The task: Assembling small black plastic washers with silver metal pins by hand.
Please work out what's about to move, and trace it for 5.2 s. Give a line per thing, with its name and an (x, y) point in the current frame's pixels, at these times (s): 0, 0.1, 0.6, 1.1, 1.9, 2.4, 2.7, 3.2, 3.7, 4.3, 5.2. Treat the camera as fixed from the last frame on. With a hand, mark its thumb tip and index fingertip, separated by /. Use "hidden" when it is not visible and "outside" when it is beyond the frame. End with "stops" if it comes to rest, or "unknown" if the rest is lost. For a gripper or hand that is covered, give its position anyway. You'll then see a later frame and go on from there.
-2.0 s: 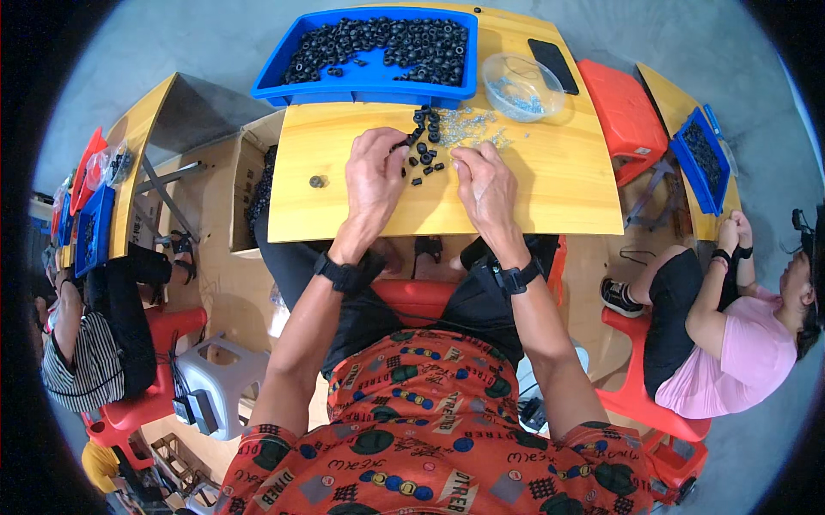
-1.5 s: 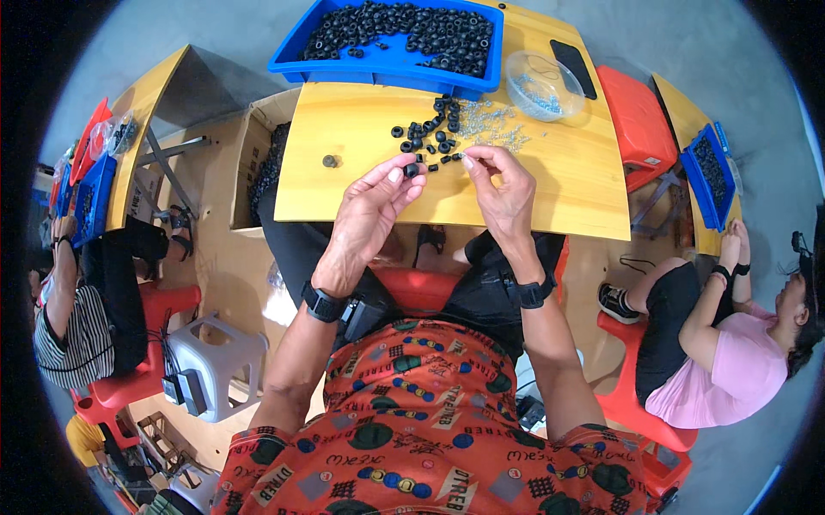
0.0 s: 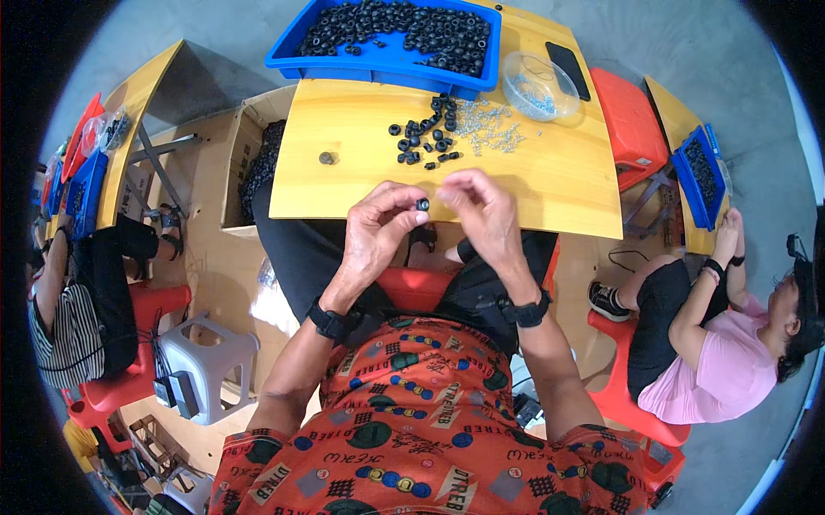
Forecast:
round black plastic washer: (421, 203) (416, 194) (409, 192) (419, 197) (420, 200) (417, 203) (418, 208) (420, 209) (420, 203) (416, 210) (405, 193)
small black plastic insert: (454, 156) (454, 156) (449, 167) (434, 198) (427, 201) (422, 203) hidden hidden hidden hidden hidden
tiny silver metal pin: (424, 203) (418, 194) (410, 192) (420, 197) hidden hidden hidden hidden hidden hidden hidden
left hand: (421, 220)/(425, 202) (414, 211)/(417, 192) (407, 207)/(407, 185) (417, 210)/(417, 191) (417, 214)/(419, 192) (414, 215)/(419, 196) (410, 218)/(420, 197) (410, 218)/(423, 199) (411, 214)/(424, 196) (417, 223)/(423, 202) (401, 206)/(405, 185)
right hand: (442, 196)/(446, 189) (465, 166)/(466, 160) (451, 174)/(453, 167) (440, 200)/(435, 194) (431, 201)/(427, 197) (431, 202)/(426, 197) (430, 204)/(421, 189) (431, 205)/(422, 183) (430, 200)/(420, 183) (425, 209)/(416, 188) (421, 187)/(404, 167)

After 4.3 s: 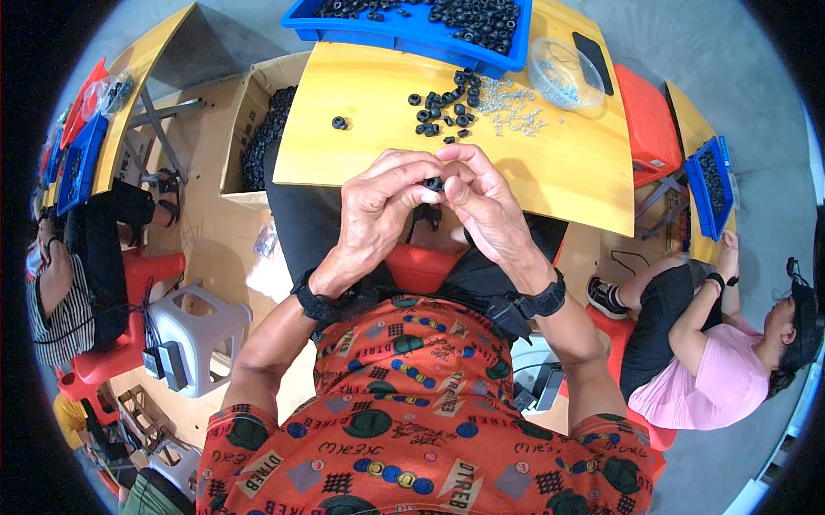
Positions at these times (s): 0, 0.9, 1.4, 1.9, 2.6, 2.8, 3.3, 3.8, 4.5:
round black plastic washer: (433, 184) (422, 166) (341, 123) stops
round black plastic washer: hidden hidden hidden hidden hidden hidden (395, 120) (421, 140) (432, 145)
left hand: (432, 198)/(441, 177) (417, 179)/(422, 157) (308, 134)/(313, 109) (380, 120)/(385, 104) (413, 113)/(410, 107) (408, 112)/(406, 104) (387, 126)/(388, 116) (415, 148)/(417, 134) (422, 153)/(427, 133)
right hand: (444, 184)/(434, 162) (440, 160)/(422, 140) (485, 171)/(486, 166) (488, 160)/(490, 155) (477, 147)/(476, 137) (523, 145)/(526, 138) (498, 142)/(502, 141) (491, 137)/(502, 135) (463, 163)/(461, 158)

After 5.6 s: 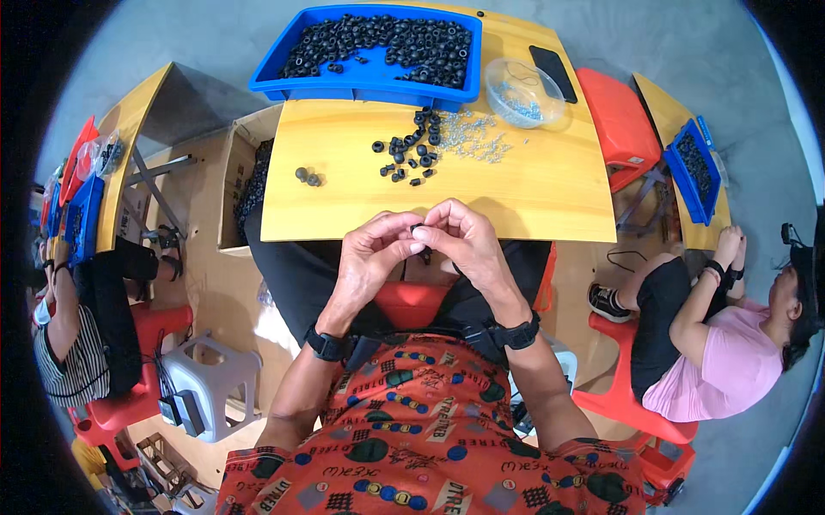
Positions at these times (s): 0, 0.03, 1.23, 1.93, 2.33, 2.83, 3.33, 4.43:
round black plastic washer: (416, 229) (415, 229) (403, 212) (403, 220) (405, 224) (406, 237) (405, 246) (296, 194)
small black plastic insert: (415, 182) (415, 182) (417, 209) (414, 218) (413, 223) hidden hidden hidden
tiny silver metal pin: (414, 229) (414, 229) (405, 213) hidden hidden hidden hidden hidden
left hand: (417, 248)/(421, 223) (416, 248)/(420, 224) (403, 227)/(401, 206) (404, 232)/(406, 211) (403, 236)/(409, 219) (403, 248)/(412, 230) (396, 249)/(412, 232) (293, 205)/(289, 188)
right hand: (420, 233)/(422, 228) (420, 234)/(422, 230) (421, 215)/(418, 207) (420, 220)/(415, 214) (418, 223)/(415, 216) (417, 236)/(408, 212) (415, 245)/(405, 211) (464, 199)/(466, 189)

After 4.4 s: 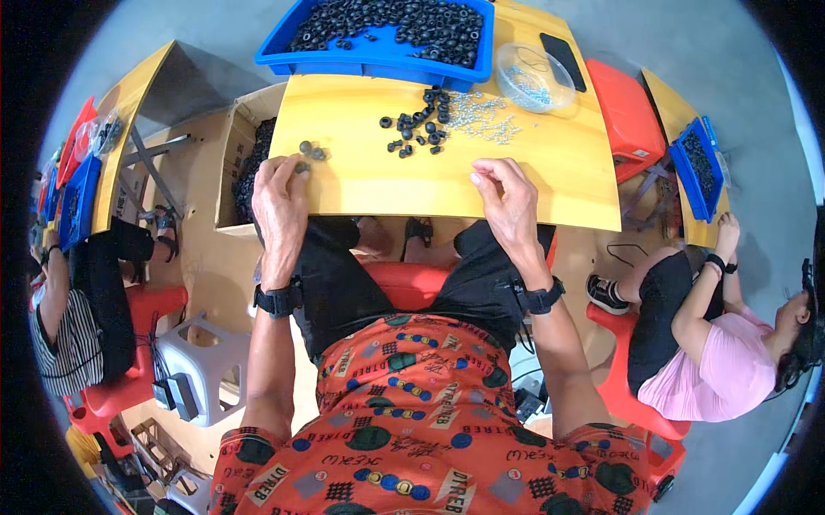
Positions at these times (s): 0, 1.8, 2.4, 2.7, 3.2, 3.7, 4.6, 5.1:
round black plastic washer: hidden (396, 172) (396, 173) (401, 173) (408, 183) (412, 195) (410, 188) (414, 193)
small black plastic insert: (436, 149) (436, 149) (436, 149) (436, 149) (436, 149) (436, 149) (425, 189) (428, 186)
tiny silver metal pin: hidden hidden hidden (428, 166) (414, 183) (413, 195) (410, 188) (416, 193)
left hand: (297, 179)/(294, 161) (395, 186)/(397, 169) (396, 188)/(394, 169) (400, 190)/(399, 168) (406, 198)/(408, 176) (411, 208)/(414, 189) stops
right hand: (474, 178)/(477, 168) (465, 147)/(466, 138) (461, 142)/(460, 139) (435, 176)/(437, 170) (422, 191)/(424, 189) (429, 188)/(434, 185) (433, 191)/(428, 191) (440, 188)/(431, 189)

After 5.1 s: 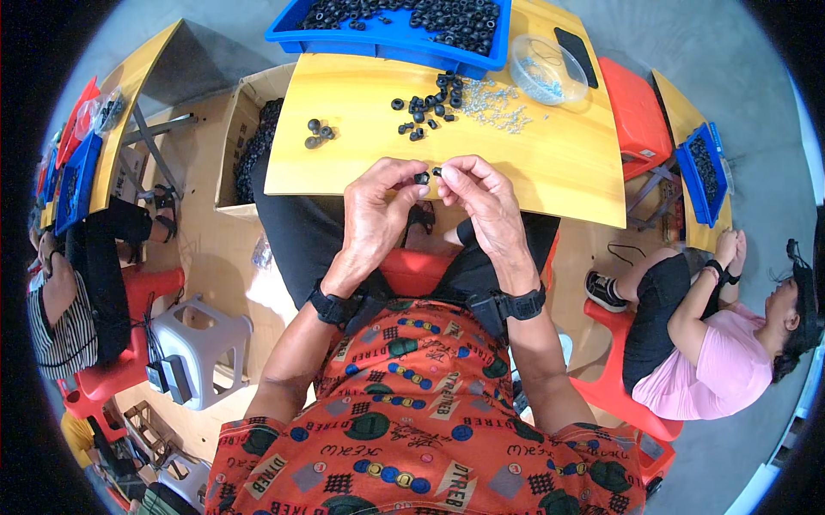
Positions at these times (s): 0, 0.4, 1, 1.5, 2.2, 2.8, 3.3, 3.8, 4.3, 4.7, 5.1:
round black plastic washer: (421, 178) (423, 178) (425, 179) (425, 183) (417, 182) (411, 194) (419, 181) (415, 199) (414, 198) (415, 201) (408, 212)
left hand: (418, 192)/(420, 171) (420, 194)/(422, 173) (424, 193)/(426, 172) (419, 195)/(427, 177) (410, 195)/(417, 177) (414, 206)/(416, 184) (414, 192)/(427, 170) (413, 206)/(423, 181) (414, 209)/(426, 180) (401, 209)/(421, 185) (395, 220)/(416, 195)
right hand: (448, 174)/(439, 174) (448, 175)/(437, 174) (444, 177)/(434, 179) (442, 178)/(433, 180) (436, 178)/(426, 175) (431, 192)/(421, 171) (438, 178)/(434, 158) (430, 198)/(424, 165) (432, 192)/(424, 158) (430, 200)/(423, 165) (421, 211)/(421, 180)

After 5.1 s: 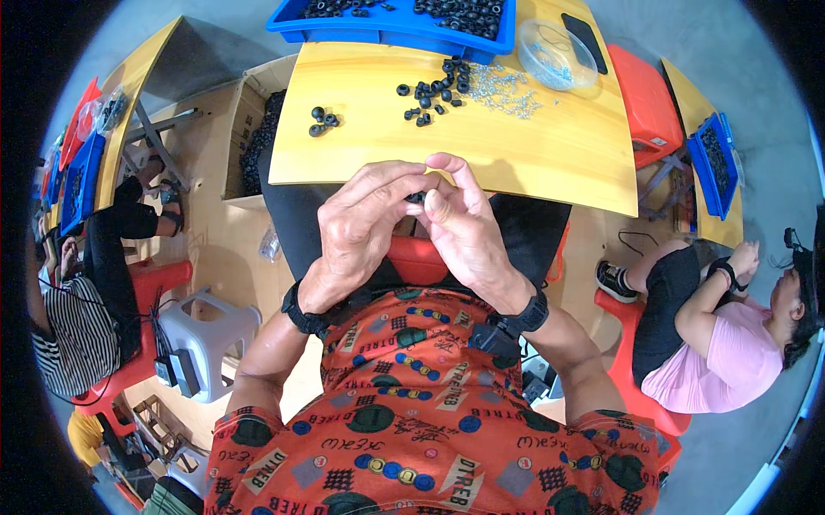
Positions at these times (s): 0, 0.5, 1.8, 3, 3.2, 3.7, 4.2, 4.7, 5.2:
round black plastic washer: (416, 197) (415, 207) (402, 194) (404, 207) (407, 222) (317, 139) hidden hidden hidden
left hand: (403, 205)/(425, 179) (405, 217)/(424, 189) (399, 208)/(401, 184) (402, 218)/(412, 191) (401, 229)/(412, 206) (316, 153)/(312, 135) (348, 127)/(348, 108) (267, 103)/(266, 88) (397, 98)/(406, 83)
right hand: (431, 196)/(430, 164) (422, 198)/(417, 175) (418, 195)/(413, 193) (413, 208)/(413, 183) (411, 224)/(418, 203) (406, 176)/(400, 159) (440, 157)/(442, 152) (476, 143)/(476, 139) (482, 142)/(483, 140)

